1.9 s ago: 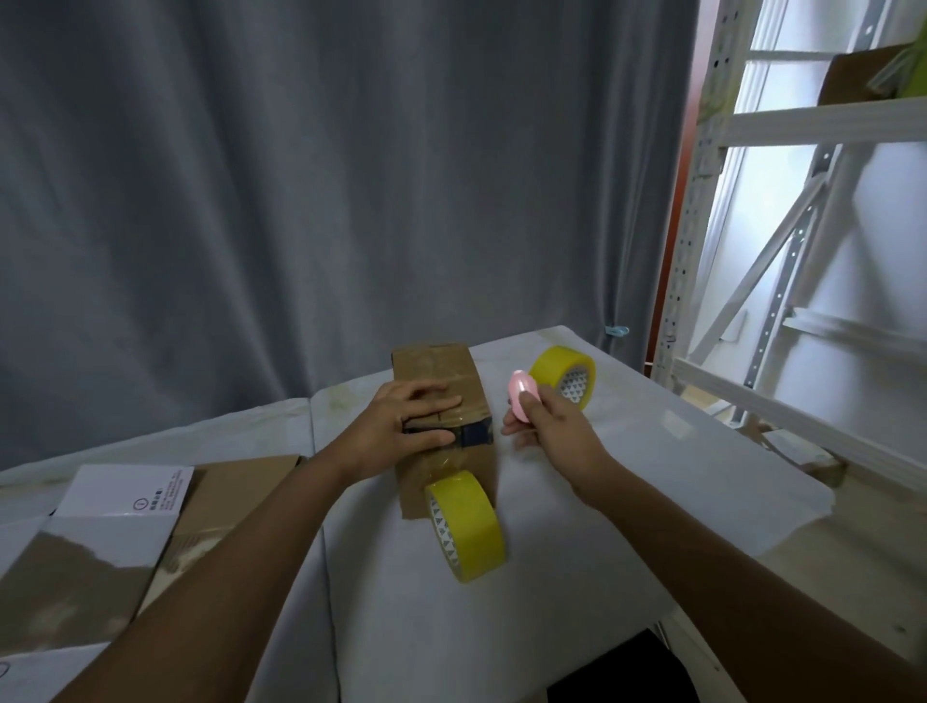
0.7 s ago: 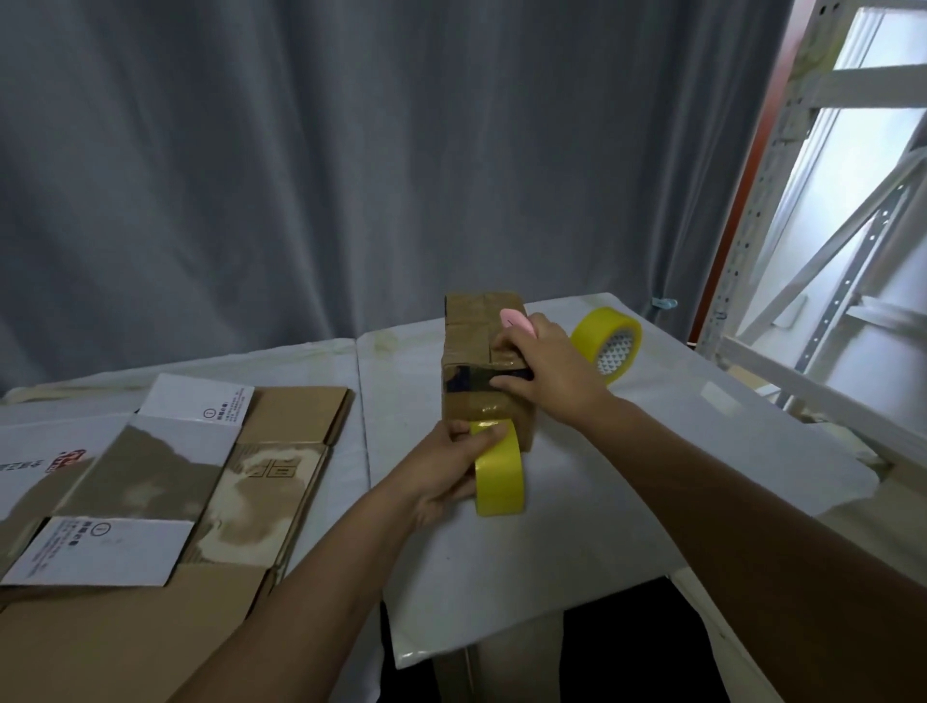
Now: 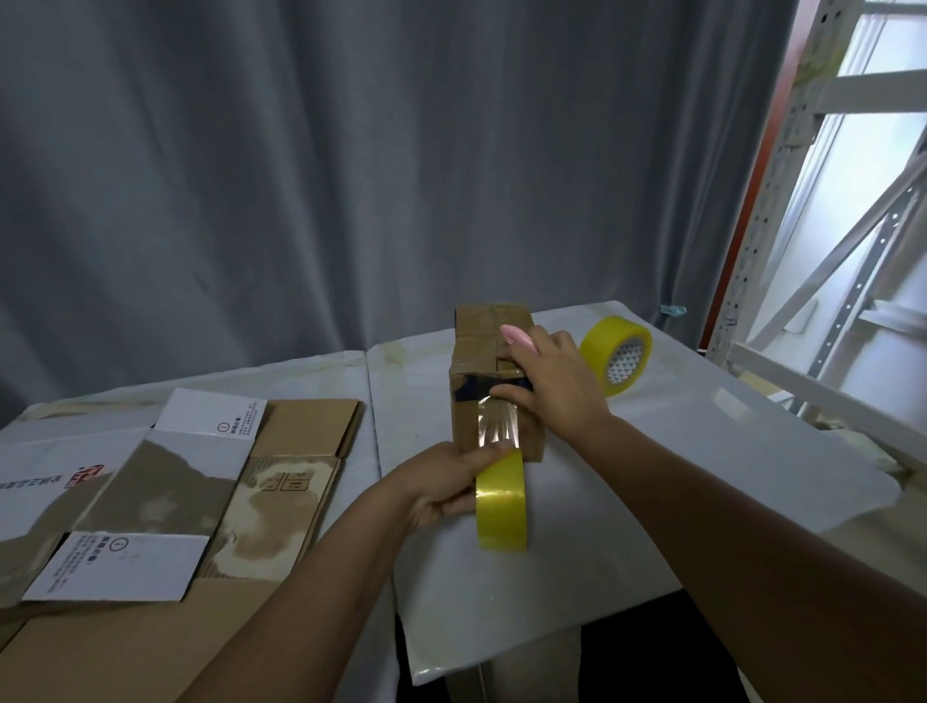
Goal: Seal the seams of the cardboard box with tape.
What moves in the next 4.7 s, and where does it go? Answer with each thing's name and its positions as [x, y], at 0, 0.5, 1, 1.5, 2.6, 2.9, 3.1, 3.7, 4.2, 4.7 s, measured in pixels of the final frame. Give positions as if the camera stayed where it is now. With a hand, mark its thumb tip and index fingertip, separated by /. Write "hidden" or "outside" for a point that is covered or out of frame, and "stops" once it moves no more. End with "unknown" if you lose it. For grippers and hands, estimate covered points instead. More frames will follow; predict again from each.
yellow tape roll: [501, 499] [504, 500] [505, 506] [506, 506] [454, 483] [418, 451] [424, 462] [425, 470] [446, 456] [565, 458]
small pink box cutter: [519, 341] [525, 323] [523, 397] [503, 415] [576, 458] stops
left hand: [511, 441]/[509, 460] [505, 441]/[511, 453] [499, 449]/[501, 450] [495, 448]/[496, 448] [466, 419]/[472, 428] [448, 410]/[440, 422] [458, 420]/[451, 431] [460, 423]/[453, 436] [450, 390]/[453, 400] [496, 422]/[487, 386]
right hand: [492, 384]/[501, 336] [509, 342]/[509, 330] [517, 398]/[512, 390] [491, 409]/[499, 407] [566, 421]/[573, 395] [485, 372]/[491, 338] [483, 391]/[491, 359] [490, 409]/[488, 357] [502, 354]/[497, 381] [584, 410]/[577, 411]

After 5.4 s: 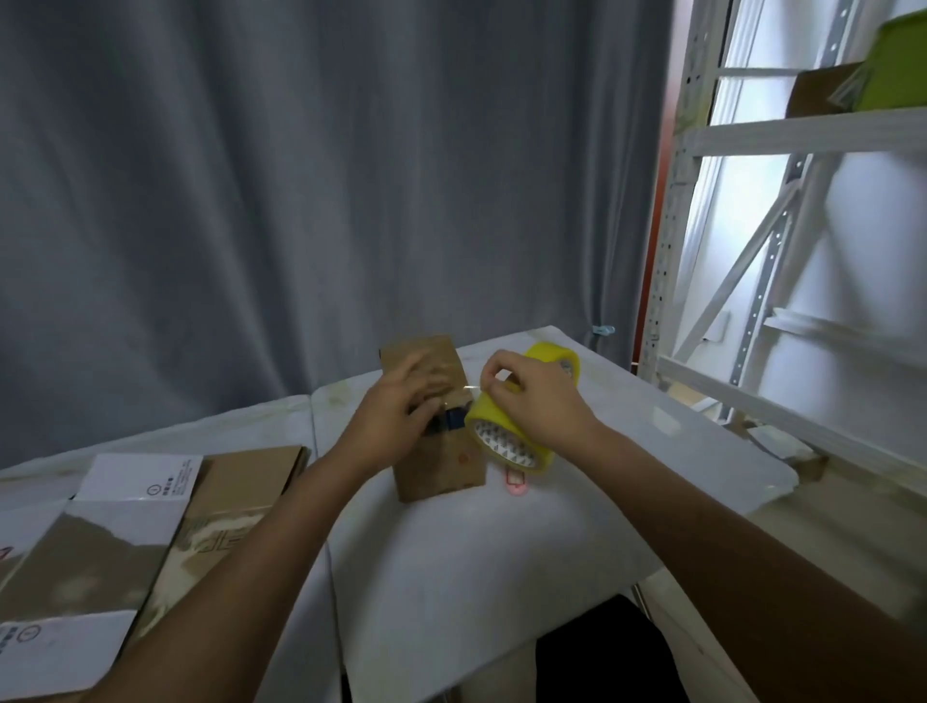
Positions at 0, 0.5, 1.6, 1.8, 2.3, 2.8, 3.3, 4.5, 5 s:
yellow tape roll: [508, 432] [512, 427] [519, 406] [509, 388] [502, 386] [504, 389] [503, 389] [505, 404] [519, 408]
left hand: [439, 395]/[449, 373] [476, 385]/[472, 403] [352, 399]/[357, 413] [355, 403]/[362, 414] [360, 406]/[368, 417] [367, 407]/[372, 418] [364, 410]/[370, 416] [450, 399]/[459, 397] [445, 407]/[452, 404]
right hand: [487, 375]/[485, 384] [481, 376]/[476, 385] [483, 365]/[490, 375] [483, 362]/[489, 363] [473, 363]/[484, 361] [471, 365]/[482, 365] [469, 367]/[480, 367] [460, 384]/[485, 390] [495, 389]/[504, 392]

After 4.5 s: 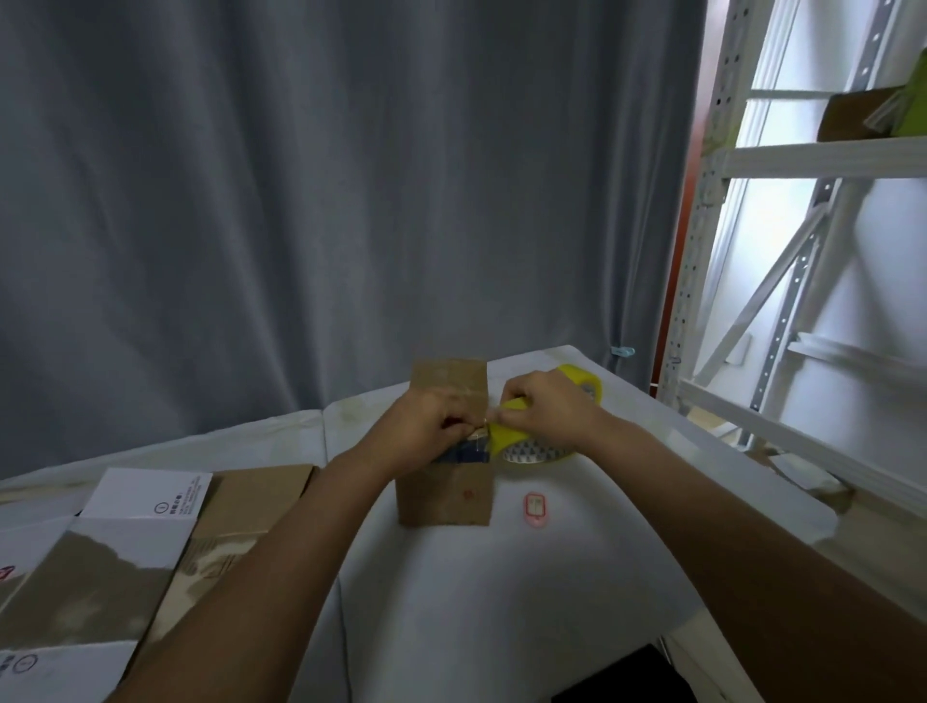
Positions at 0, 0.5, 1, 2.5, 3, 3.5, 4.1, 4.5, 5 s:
yellow tape roll: [530, 433] [544, 438] [557, 463] [532, 480] [532, 480] [532, 480] [532, 480] [530, 482] [548, 480]
small pink box cutter: [535, 509] [535, 509] [535, 509] [556, 502] [610, 478] [590, 471] [591, 455] [576, 455] [582, 438]
left hand: [471, 425]/[479, 423] [465, 433]/[472, 430] [460, 430]/[461, 434] [459, 432]/[468, 425] [461, 435]/[470, 429] [462, 434]/[472, 430] [459, 415]/[471, 387] [488, 469]/[506, 462] [491, 402]/[486, 409]
right hand: [483, 411]/[508, 416] [519, 417]/[527, 419] [535, 442]/[541, 439] [546, 501]/[566, 475] [610, 472]/[599, 469] [586, 478]/[577, 459] [585, 461]/[574, 451] [568, 455]/[557, 451] [574, 438]/[571, 432]

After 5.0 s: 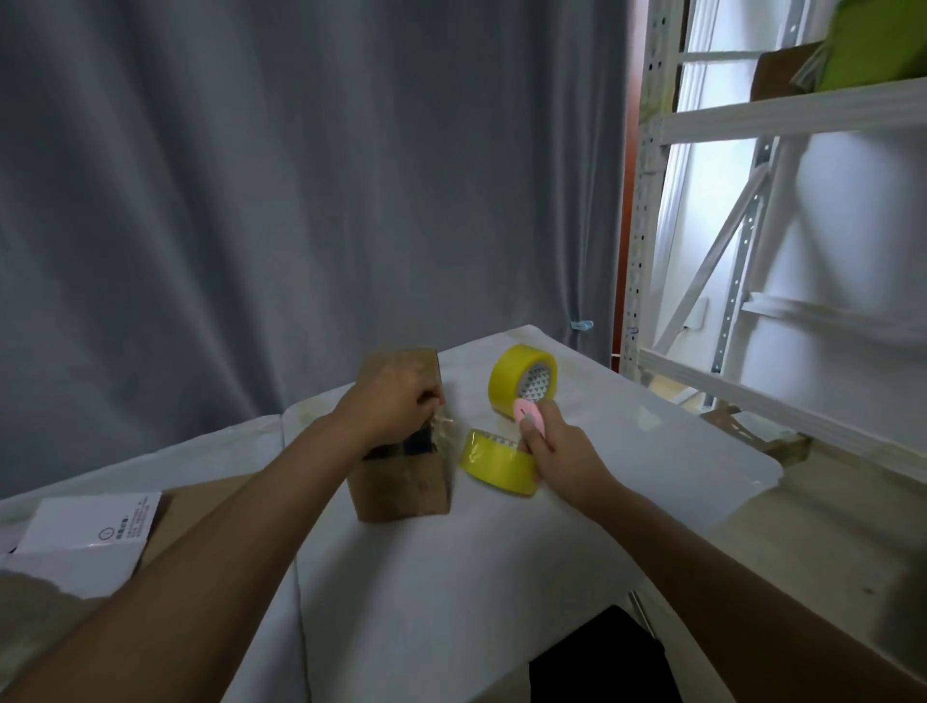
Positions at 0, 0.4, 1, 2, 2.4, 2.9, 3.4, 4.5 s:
small brown cardboard box: [398, 439] [423, 427] [408, 438] [405, 444] [406, 442] [403, 439] stops
yellow tape roll: [501, 462] [535, 439] [527, 404] [531, 397] [527, 400] [525, 387] [507, 406] [496, 407]
small pink box cutter: [529, 417] [557, 376] [583, 364] [482, 430] [511, 463] [520, 481] stops
left hand: [437, 390]/[434, 398] [516, 425]/[529, 412] [510, 399]/[513, 402] [501, 400]/[506, 399] [501, 400]/[504, 395] [498, 397]/[503, 398] [496, 392]/[497, 383] [424, 420]/[433, 410]
right hand: [523, 418]/[521, 412] [547, 375]/[546, 370] [574, 364]/[568, 364] [478, 423]/[491, 434] [507, 454]/[520, 462] [545, 426]/[547, 415] [494, 418]/[488, 369] [472, 379]/[467, 385]

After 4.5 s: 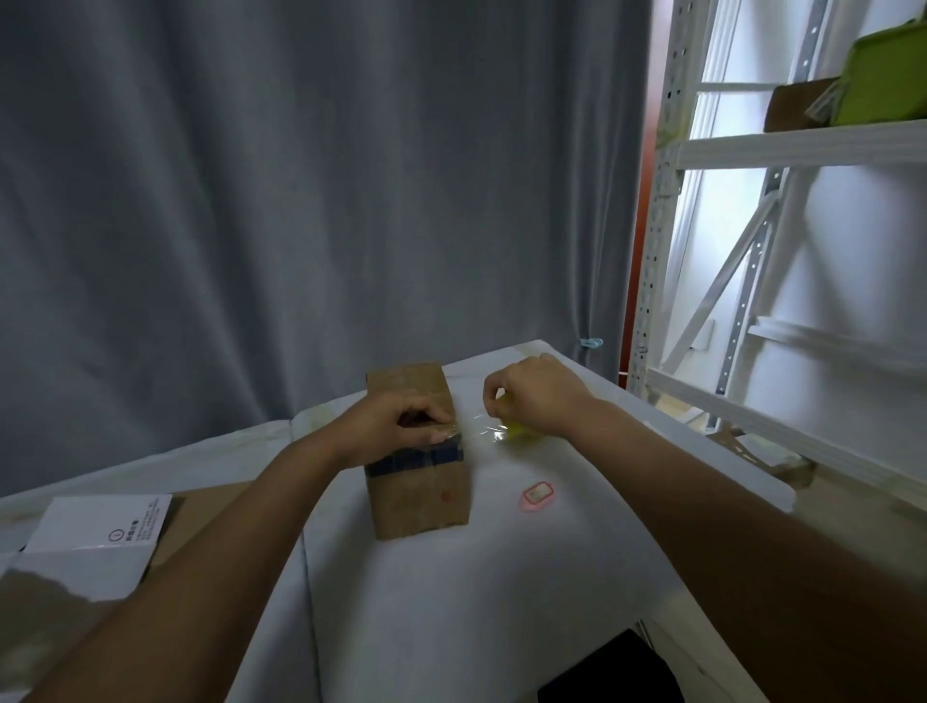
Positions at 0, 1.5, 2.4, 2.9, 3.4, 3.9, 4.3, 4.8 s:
yellow tape roll: [521, 423] [602, 526] [553, 527] stops
left hand: [444, 433]/[453, 424] [518, 529]/[522, 549] [501, 500]/[510, 503] [411, 440]/[422, 424] [410, 446]/[422, 430] [408, 449]/[422, 431] [410, 445]/[425, 429] [414, 453]/[421, 434]
right hand: [493, 393]/[487, 399] [559, 453]/[572, 471] [511, 429]/[515, 446] [457, 412]/[460, 427] [463, 418]/[465, 431] [461, 431]/[466, 423] [450, 422]/[443, 421] [435, 448]/[439, 433]

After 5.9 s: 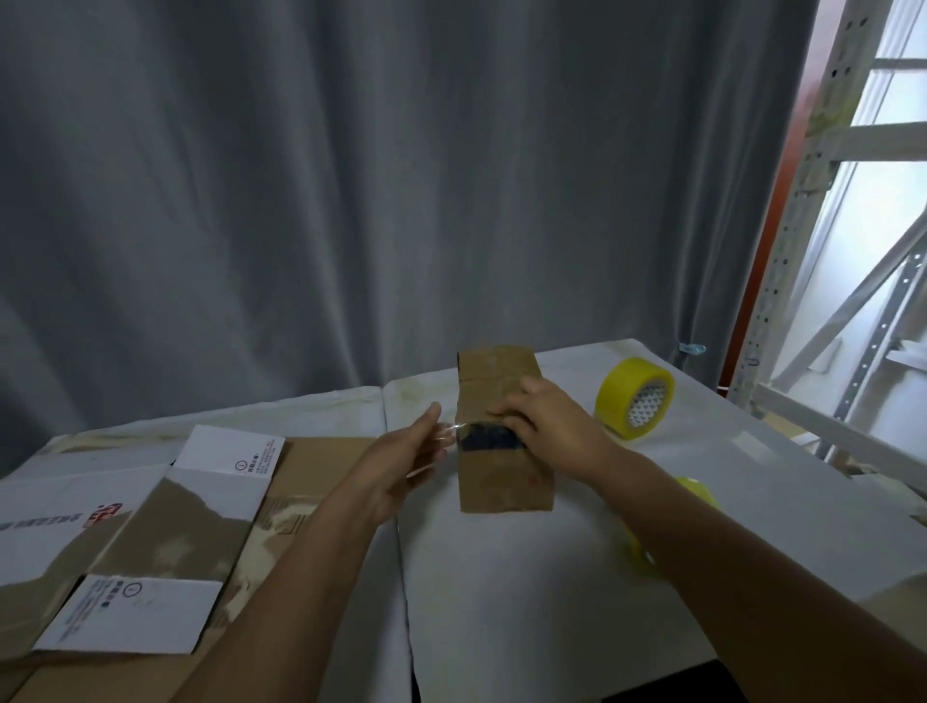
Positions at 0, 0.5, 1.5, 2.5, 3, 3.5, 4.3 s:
small brown cardboard box: [503, 429] [501, 430] [502, 429] [490, 422] [501, 425] [491, 460] [488, 455]
left hand: [439, 411]/[453, 432] [441, 420]/[447, 439] [471, 442]/[465, 427] [444, 399]/[444, 402] [492, 437]/[477, 374] [451, 407]/[431, 398] [488, 462]/[468, 385]
right hand: [501, 413]/[486, 403] [481, 411]/[465, 398] [490, 426]/[468, 402] [516, 420]/[501, 395] [592, 353]/[580, 342] [530, 382]/[520, 385] [587, 471]/[599, 456]

